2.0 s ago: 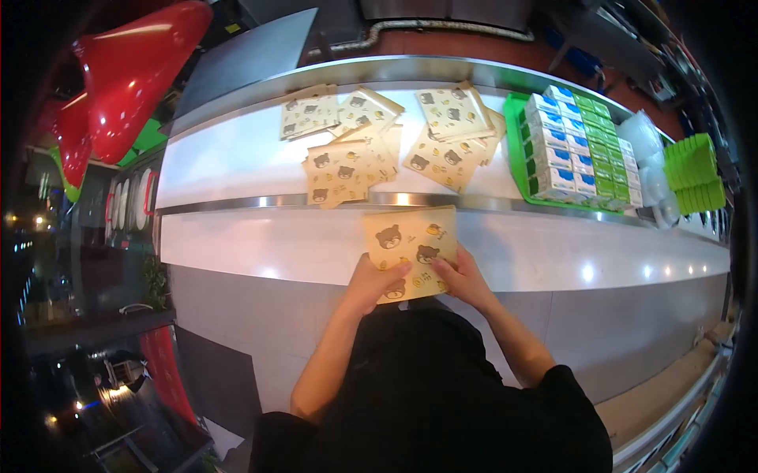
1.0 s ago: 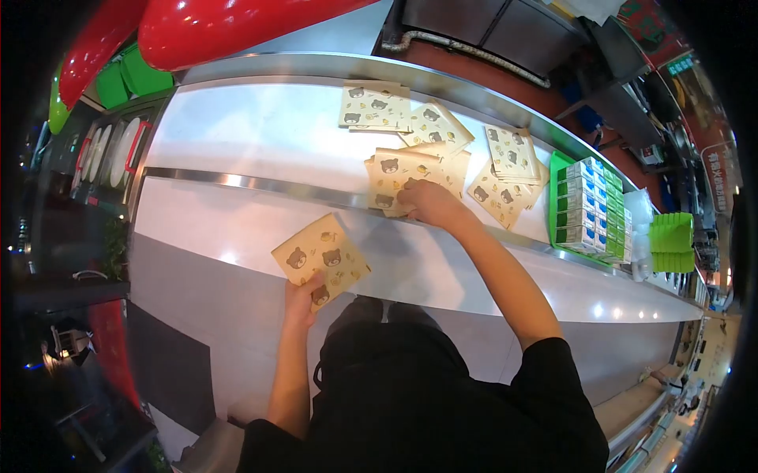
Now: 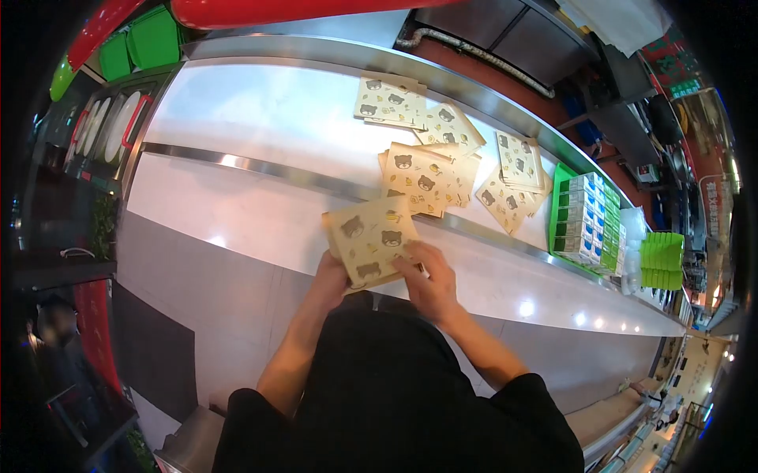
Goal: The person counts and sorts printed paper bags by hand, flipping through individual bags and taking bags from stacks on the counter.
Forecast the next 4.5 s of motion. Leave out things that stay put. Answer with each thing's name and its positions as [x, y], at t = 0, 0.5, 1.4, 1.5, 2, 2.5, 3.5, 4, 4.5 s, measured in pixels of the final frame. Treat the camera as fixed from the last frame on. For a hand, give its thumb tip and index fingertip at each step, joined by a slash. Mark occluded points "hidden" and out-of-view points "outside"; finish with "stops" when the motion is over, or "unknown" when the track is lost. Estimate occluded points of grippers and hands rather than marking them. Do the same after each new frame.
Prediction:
stack of bear-print paper bags: [365, 245] [398, 250] [410, 265] [409, 264] [395, 264] [371, 260] [394, 250] [445, 256] [472, 277]
bear-print paper bag: [375, 240] [398, 250] hidden hidden hidden hidden hidden hidden hidden
left hand: [362, 258]/[363, 245] [355, 240]/[382, 237] [398, 261]/[404, 262] [399, 261]/[403, 262] [390, 268]/[392, 262] [361, 262]/[362, 257] [390, 260]/[389, 248] [434, 276]/[432, 256] [474, 295]/[465, 278]
right hand: [411, 270]/[401, 261] [422, 290]/[416, 279] [435, 262]/[435, 245] [430, 265]/[432, 247] [418, 261]/[413, 252] [395, 267]/[388, 255] [411, 276]/[409, 258] [472, 269]/[465, 259] [521, 182]/[527, 173]

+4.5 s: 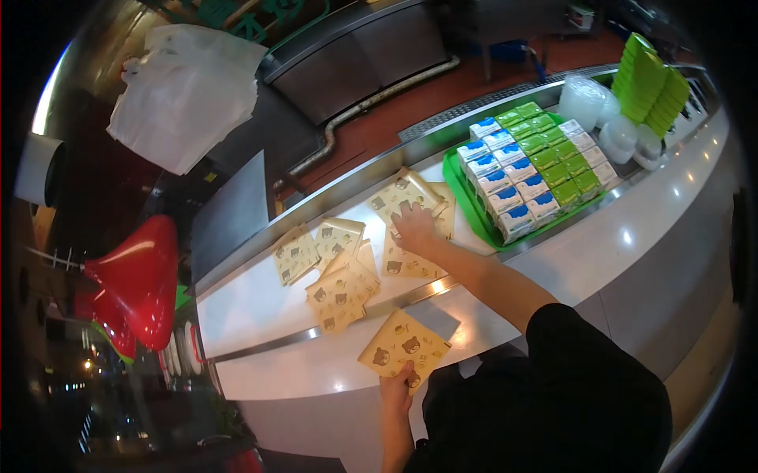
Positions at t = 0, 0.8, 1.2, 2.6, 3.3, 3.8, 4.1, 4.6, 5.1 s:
stack of bear-print paper bags: [404, 349] [433, 345] [427, 347] [424, 352] [427, 353] [425, 352] [422, 352] [418, 355] [417, 349]
bear-print paper bag: [400, 199] [399, 198] [399, 198] [400, 197] [400, 197] [400, 197] [399, 197] [400, 198] [411, 216]
small pile of bear-print paper bags: [406, 203] [406, 203] [406, 203] [406, 203] [406, 203] [406, 203] [405, 200] [405, 201] [418, 215]
left hand: [411, 363]/[400, 352] [440, 361]/[430, 348] [435, 362]/[425, 349] [431, 367]/[422, 356] [433, 367]/[425, 356] [433, 367]/[423, 354] [428, 367]/[419, 354] [425, 369]/[417, 357] [424, 363]/[414, 352]
right hand: [397, 234]/[396, 220] [394, 231]/[394, 216] [394, 233]/[395, 214] [392, 232]/[395, 217] [397, 232]/[397, 218] [398, 239]/[396, 222] [401, 236]/[392, 216] [405, 234]/[394, 225] [414, 241]/[410, 240]

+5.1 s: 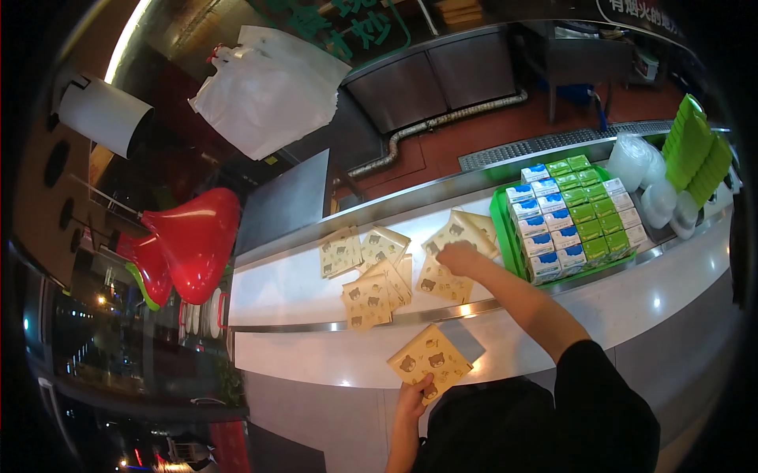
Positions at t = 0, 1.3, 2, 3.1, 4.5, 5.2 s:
stack of bear-print paper bags: [429, 362] [416, 350] [392, 350] [387, 371] [397, 376] [403, 374]
bear-print paper bag: [454, 241] [445, 272] [397, 355] [387, 371] hidden hidden
small pile of bear-print paper bags: [459, 242] [452, 267] [451, 274] stops
left hand: [431, 376]/[426, 364] [414, 361]/[414, 349] [390, 352]/[402, 349] [372, 373]/[383, 368] [394, 383]/[397, 379] [394, 382]/[398, 378]
right hand: [451, 265]/[447, 263] [455, 288]/[453, 286] [410, 384]/[402, 380] [405, 362]/[408, 346] [404, 388]/[406, 384] [412, 383]/[413, 378]

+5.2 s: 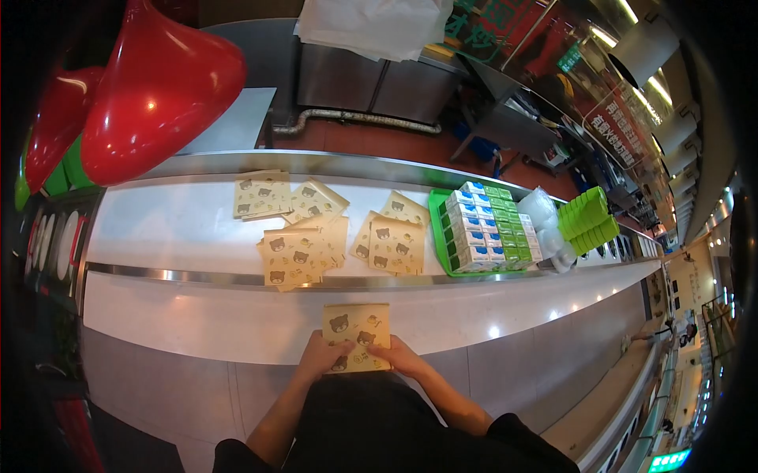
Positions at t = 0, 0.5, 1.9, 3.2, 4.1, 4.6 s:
stack of bear-print paper bags: [356, 337] [362, 336] [346, 332] [330, 320] [338, 309] [385, 307]
left hand: [352, 345]/[350, 342] [360, 343]/[358, 340] [335, 332]/[338, 330] [328, 331]/[327, 323] [337, 320]/[332, 308] [383, 321]/[374, 306]
right hand: [370, 346]/[363, 343] [377, 345]/[371, 334] [374, 328]/[364, 319] [367, 340]/[355, 327] [373, 327]/[363, 323] [416, 313]/[403, 309]

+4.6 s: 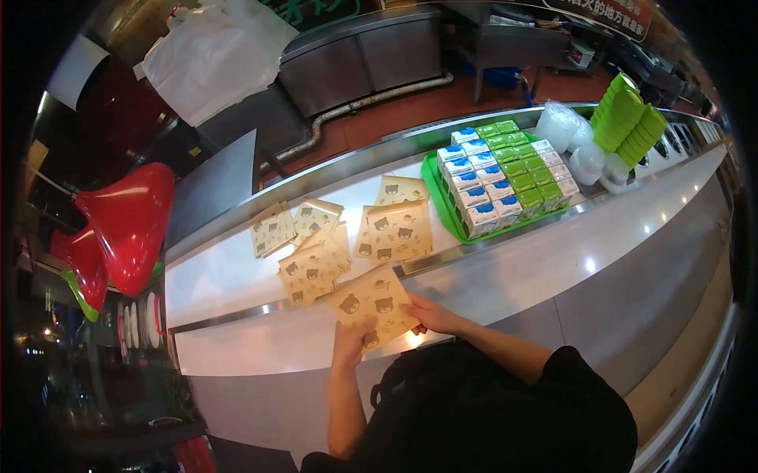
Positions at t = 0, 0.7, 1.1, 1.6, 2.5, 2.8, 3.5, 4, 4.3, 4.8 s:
stack of bear-print paper bags: [373, 307] [407, 298] [386, 313] [376, 316] [383, 328] [402, 319] [413, 326] [419, 329] [419, 328] [417, 336]
bear-print paper bag: [400, 231] [400, 231] [400, 231] [398, 229] [387, 297] [401, 318] [412, 327] hidden hidden hidden
left hand: [375, 322]/[368, 307] [415, 311]/[406, 302] [391, 326]/[380, 315] [382, 327]/[371, 316] [389, 329]/[383, 319] [389, 328]/[394, 319] [400, 332]/[400, 325] [411, 332]/[407, 325] [417, 334]/[411, 324] [414, 339]/[410, 331]
right hand: [404, 308]/[393, 305] [438, 296]/[428, 291] [417, 284]/[408, 270] [395, 261]/[387, 252] [408, 315]/[400, 309] [426, 348]/[414, 345] [436, 298]/[438, 287] [437, 324]/[426, 317] [438, 328]/[425, 323] [436, 336]/[424, 330]

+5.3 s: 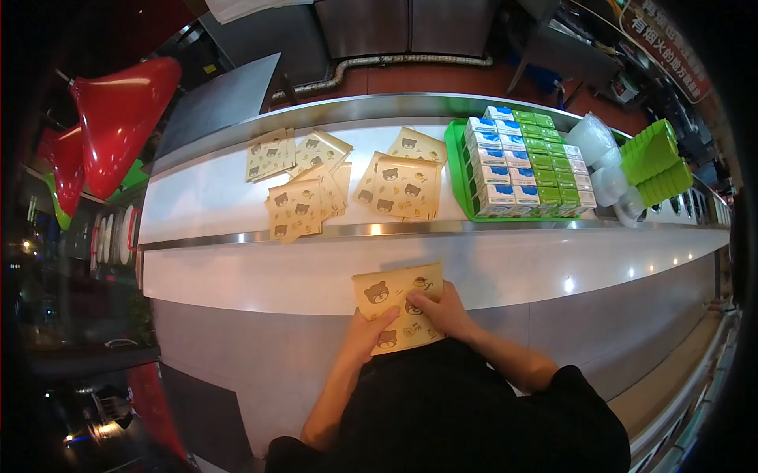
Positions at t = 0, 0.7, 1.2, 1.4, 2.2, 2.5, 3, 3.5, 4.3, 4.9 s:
stack of bear-print paper bags: [399, 307] [360, 292] [338, 284] [335, 287] [328, 286] [321, 286] [303, 294] [314, 302] [310, 305] [317, 313]
bear-print paper bag: [405, 188] [405, 188] [405, 188] [405, 186] [348, 245] [332, 282] [320, 292] hidden hidden hidden
left hand: [394, 307]/[394, 297] [360, 304]/[359, 296] [336, 294]/[336, 285] [331, 298]/[334, 289] [323, 292]/[326, 284] [303, 281]/[322, 278] [288, 289]/[310, 286] [293, 298]/[308, 294] [297, 307]/[305, 302] [305, 313]/[313, 306]
right hand: [413, 297]/[411, 292] [378, 300]/[377, 277] [379, 217]/[382, 203] [384, 217]/[384, 200] [345, 274]/[341, 268] [326, 321]/[325, 319] [301, 331]/[295, 322] [325, 299]/[328, 279] [325, 301]/[325, 282] [329, 311]/[328, 302]

